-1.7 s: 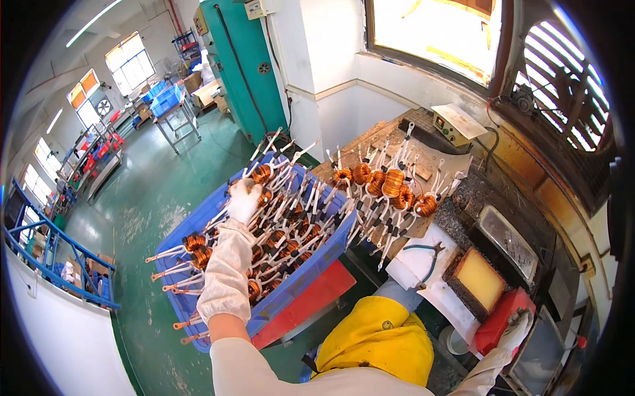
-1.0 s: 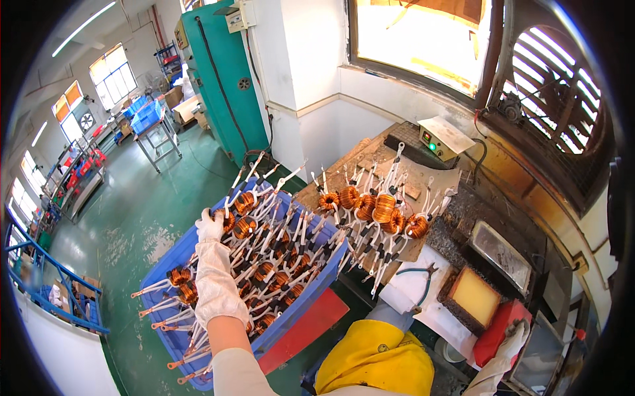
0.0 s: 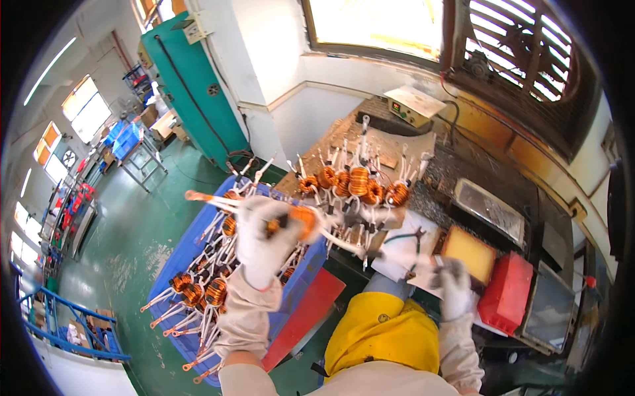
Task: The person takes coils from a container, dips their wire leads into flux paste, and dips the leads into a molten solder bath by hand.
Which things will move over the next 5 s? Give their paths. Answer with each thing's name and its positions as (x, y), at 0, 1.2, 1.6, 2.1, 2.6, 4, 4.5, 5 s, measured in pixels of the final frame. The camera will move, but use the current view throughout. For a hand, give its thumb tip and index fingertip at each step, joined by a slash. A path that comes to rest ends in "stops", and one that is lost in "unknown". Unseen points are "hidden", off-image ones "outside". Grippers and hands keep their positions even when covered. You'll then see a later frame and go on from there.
copper toroidal coil with white leads: (296, 224) (442, 295) (445, 292) (444, 290) (449, 289) (450, 292) (443, 300) (445, 300)
left hand: (294, 221)/(285, 208) (385, 284)/(386, 267) (376, 272)/(377, 258) (379, 281)/(384, 262) (383, 292)/(395, 274) (374, 279)/(376, 270) (374, 270)/(384, 279) (375, 292)/(379, 271)
right hand: (443, 273)/(447, 259) (425, 306)/(434, 290) (430, 305)/(432, 291) (430, 304)/(435, 287) (438, 301)/(439, 285) (437, 303)/(442, 287) (424, 309)/(444, 294) (424, 309)/(443, 294)

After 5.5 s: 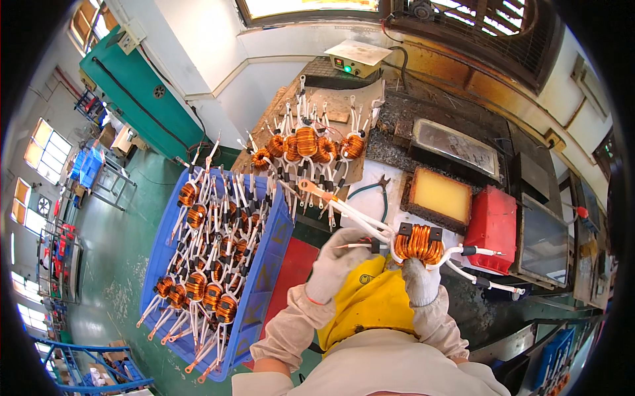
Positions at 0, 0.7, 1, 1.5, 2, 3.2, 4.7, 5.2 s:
copper toroidal coil with white leads: (419, 245) (417, 247) (416, 245) (414, 247) (421, 244) (495, 211) (492, 209) (504, 196)
left hand: (361, 251)/(360, 233) (375, 249)/(377, 235) (366, 253)/(370, 235) (378, 254)/(380, 237) (368, 244)/(375, 234) (313, 269)/(307, 248) (309, 273)/(307, 252) (309, 273)/(306, 252)
right hand: (406, 260)/(414, 241) (403, 264)/(410, 246) (404, 261)/(417, 240) (400, 262)/(405, 246) (408, 260)/(410, 245) (490, 219)/(494, 210) (485, 218)/(494, 205) (501, 198)/(506, 194)

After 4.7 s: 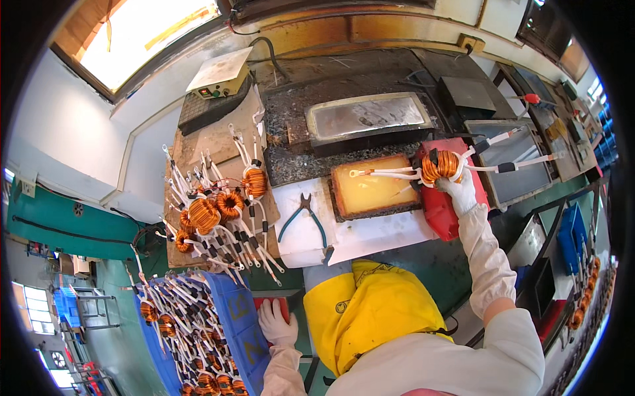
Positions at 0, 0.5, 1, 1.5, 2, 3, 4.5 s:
copper toroidal coil with white leads: (442, 166) (449, 144) (443, 134) (442, 132) (438, 132) stops
right hand: (437, 181)/(442, 160) (446, 149)/(449, 139) (440, 136)/(445, 129) (438, 136)/(445, 129) (434, 137)/(442, 128) stops

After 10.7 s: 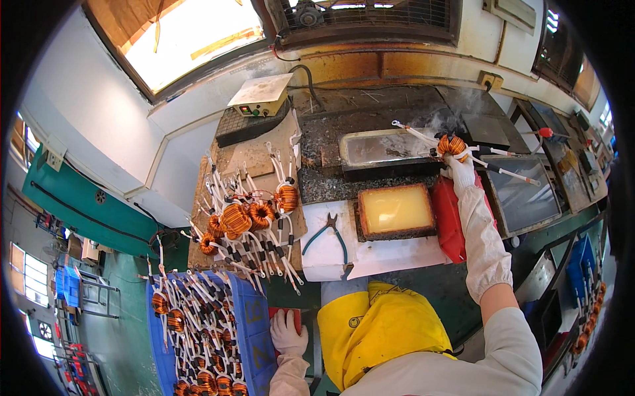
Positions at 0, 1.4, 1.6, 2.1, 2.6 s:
copper toroidal coil with white leads: (452, 148) (457, 147) (457, 148) (465, 148) (503, 187)
right hand: (446, 156)/(453, 146) (451, 152)/(458, 146) (452, 152)/(458, 147) (459, 155)/(463, 146) (508, 189)/(495, 180)

